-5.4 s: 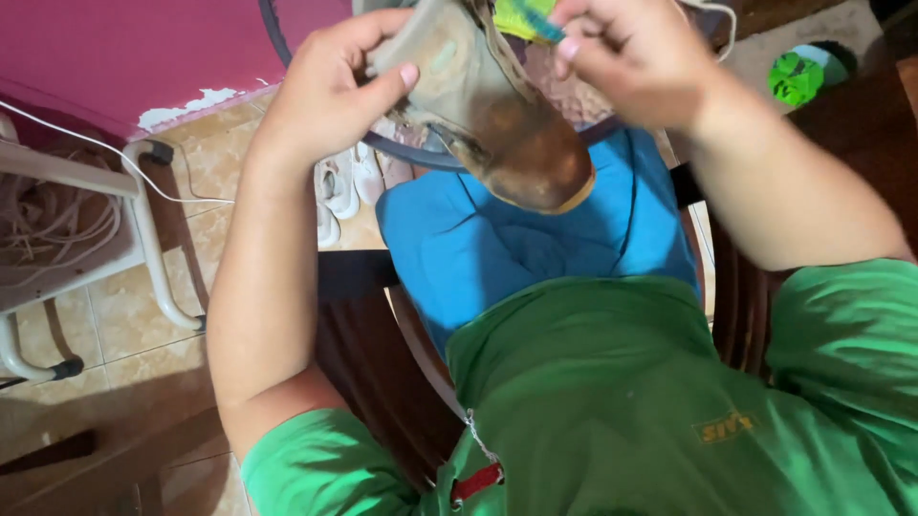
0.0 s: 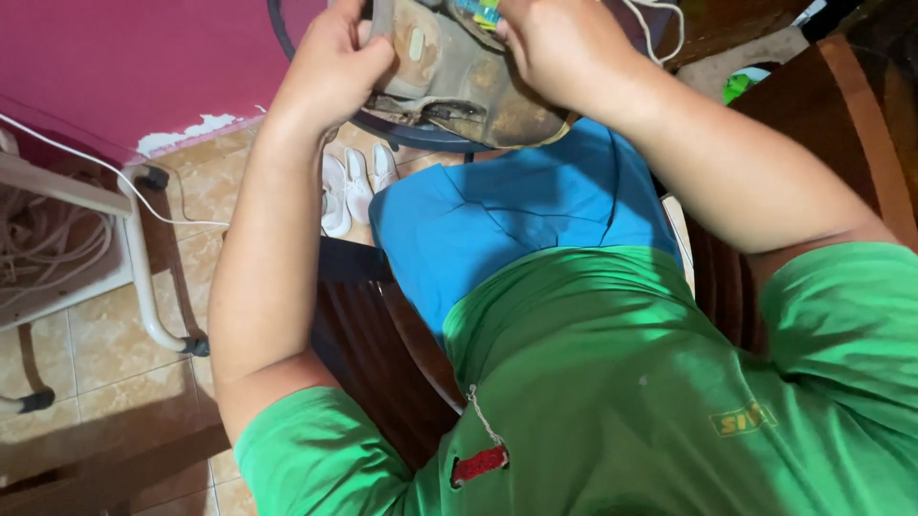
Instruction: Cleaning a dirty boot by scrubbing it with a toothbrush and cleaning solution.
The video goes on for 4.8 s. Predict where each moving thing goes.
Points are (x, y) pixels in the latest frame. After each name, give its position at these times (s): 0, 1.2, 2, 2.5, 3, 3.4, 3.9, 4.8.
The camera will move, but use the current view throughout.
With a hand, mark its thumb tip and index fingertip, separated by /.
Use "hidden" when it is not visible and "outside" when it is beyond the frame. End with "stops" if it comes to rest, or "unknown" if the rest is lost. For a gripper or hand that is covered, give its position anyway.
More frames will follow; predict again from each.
dirty grey boot with brown toe: (459, 75) (465, 63) (461, 60) stops
blue toothbrush: (488, 14) (436, 56) (460, 63) (454, 78) (449, 73) (453, 41) (438, 73) outside
left hand: (377, 53)/(408, 18) (386, 48)/(408, 2) (378, 46)/outside (377, 45)/outside (379, 46)/outside (381, 44)/outside (378, 44)/outside (414, 70)/outside
right hand: (505, 32)/(516, 43) (501, 101)/(462, 59) (492, 112)/(474, 73) (488, 124)/(475, 85) (496, 110)/(472, 71) (489, 92)/(463, 52) (492, 109)/(461, 78) (495, 34)/outside

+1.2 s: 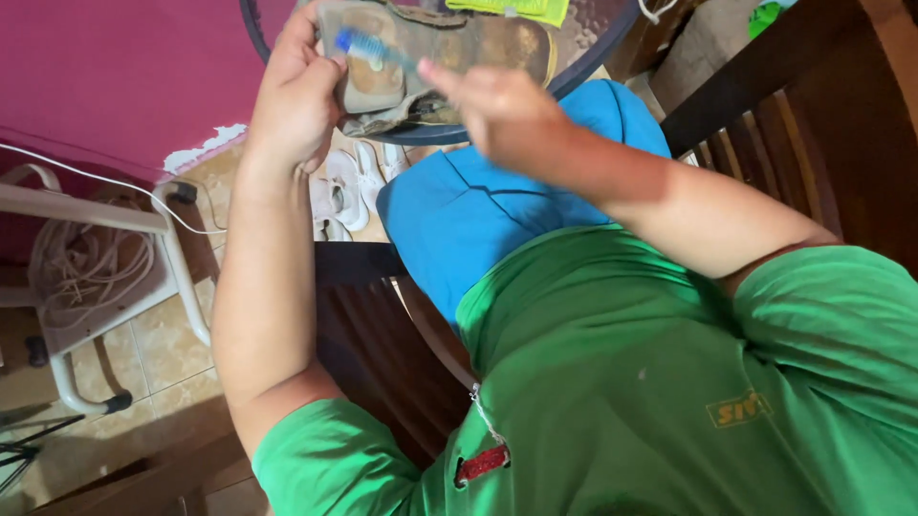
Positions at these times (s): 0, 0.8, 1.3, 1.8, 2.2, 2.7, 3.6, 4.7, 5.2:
dirty grey boot with brown toe: (430, 64) (428, 60) (426, 57) (430, 60) (424, 62) (427, 53) (423, 58) (420, 69) (427, 108)
blue toothbrush: (402, 60) (429, 63) (425, 79) (418, 76) (418, 41) (408, 76) outside (435, 24) (462, 82)
left hand: (347, 62)/(360, 13) (342, 59)/(351, 7) (340, 58)/(349, 8) (342, 60)/(353, 5) (343, 57)/(352, 0) (340, 58)/outside (376, 82)/outside (339, 83)/(351, 3) (358, 80)/(365, 10)
right hand: (477, 96)/(427, 60) (470, 108)/(443, 72) (467, 120)/(446, 84) (474, 106)/(439, 72) (465, 87)/(429, 52) (470, 104)/(431, 79) (458, 29)/outside (478, 33)/(444, 8) (508, 63)/(473, 57)

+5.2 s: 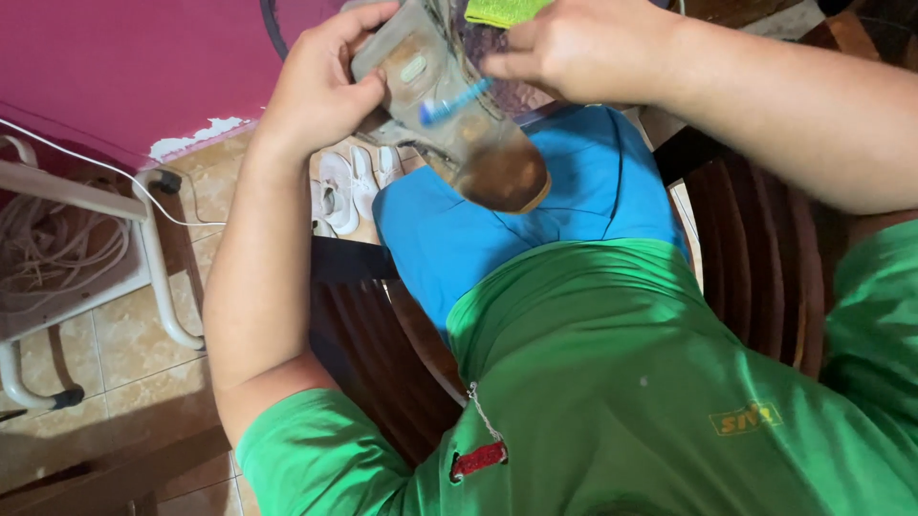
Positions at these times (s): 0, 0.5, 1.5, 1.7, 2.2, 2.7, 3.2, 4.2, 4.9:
dirty grey boot with brown toe: (448, 107) (453, 101) (451, 100) (451, 98) (453, 91) (450, 91) (447, 93) (442, 133) (442, 139)
blue toothbrush: (480, 87) (468, 73) (503, 86) (516, 79) (506, 51) (504, 60) (507, 59) (500, 111) (477, 69)
left hand: (383, 73)/(398, 6) (382, 76)/(419, 15) (409, 79)/(400, 71) (404, 79)/(397, 64) (391, 78)/(409, 34) (395, 80)/(410, 32) (392, 82)/(411, 37) (430, 101)/(435, 94) (431, 97)/(425, 93)
right hand: (527, 74)/(494, 64) (493, 60)/(493, 46) (561, 68)/(543, 64) (574, 79)/(566, 70) (533, 72)/(530, 36) (533, 73)/(549, 72) (535, 73)/(547, 73) (558, 89)/(509, 83) (504, 70)/(509, 63)

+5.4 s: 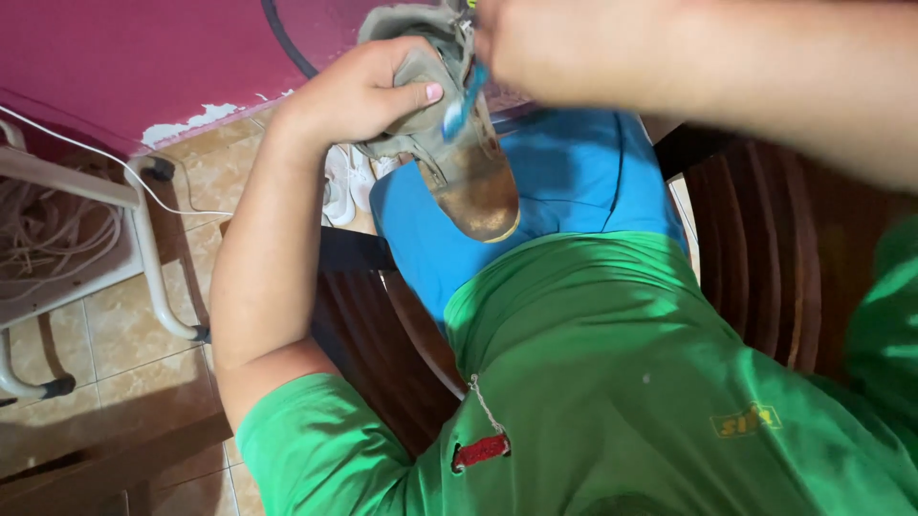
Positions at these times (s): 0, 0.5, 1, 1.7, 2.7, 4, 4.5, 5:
blue toothbrush: (473, 86) (470, 129) (474, 109) (493, 42) (471, 107) hidden hidden (514, 64)
left hand: (441, 88)/(439, 84) (443, 89)/(439, 85) (444, 93)/(437, 91) (444, 85)/(440, 80) (443, 82)/(436, 81) (448, 81)/(418, 104) (438, 54)/(396, 91) (427, 101)/(429, 66)
right hand: (521, 36)/(532, 39) (505, 102)/(514, 99) (502, 88)/(515, 84) (505, 75)/(517, 74) (528, 80)/(526, 81) unknown

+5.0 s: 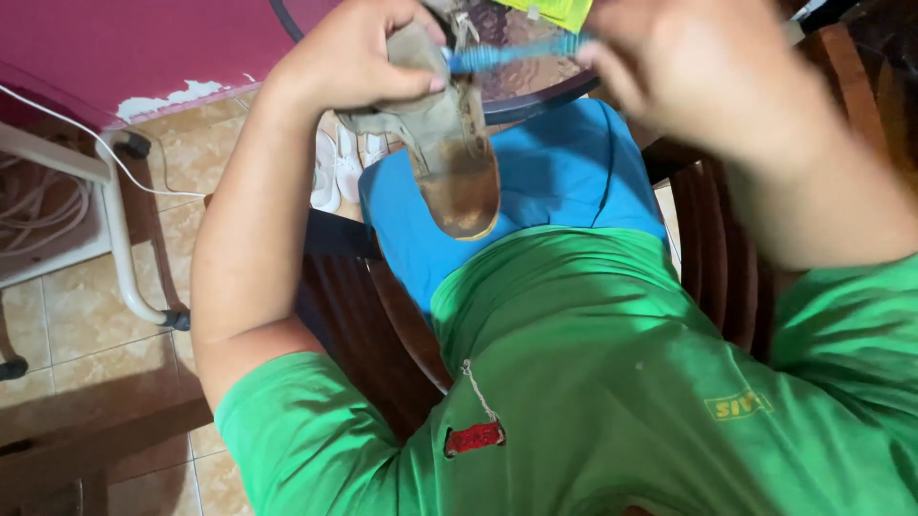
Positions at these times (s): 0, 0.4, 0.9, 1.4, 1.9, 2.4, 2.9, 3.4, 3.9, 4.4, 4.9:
dirty grey boot with brown toe: (439, 115) (457, 91) (461, 81) (473, 69) (467, 68) (474, 66) (476, 64) (473, 76) (483, 70) (481, 52) (479, 55)
blue toothbrush: (528, 50) (525, 138) (500, 131) (523, 97) (519, 116) (550, 74) (559, 68) (558, 84) (559, 90) (540, 109) (565, 65)
left hand: (435, 84)/(439, 48) (435, 35)/outside (426, 33)/outside (427, 20)/outside (431, 16)/outside (430, 13)/outside (428, 12)/outside (435, 17)/outside outside (579, 184)/(469, 101) (567, 167)/(512, 105)
right hand: (594, 54)/(586, 18) (560, 155)/(565, 153) (564, 157)/(514, 125) (574, 121)/(537, 93) (577, 126)/(538, 106) (595, 118)/(558, 78) (602, 99)/(569, 70) (595, 92)/(568, 73) (605, 103)/(570, 81) (576, 121)/(547, 103) (606, 85)/(576, 59)

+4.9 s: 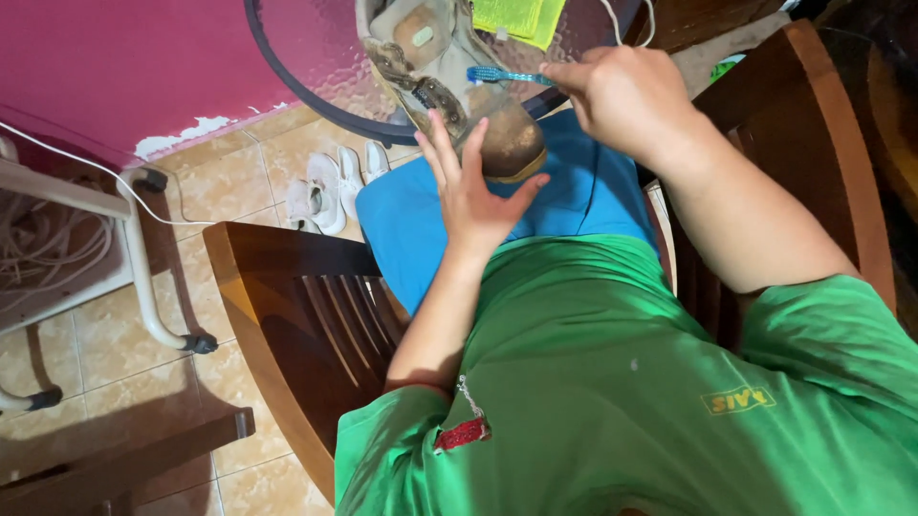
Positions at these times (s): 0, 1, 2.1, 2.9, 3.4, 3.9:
blue toothbrush: (534, 77) (537, 88) hidden (576, 70) (571, 72) (551, 67)

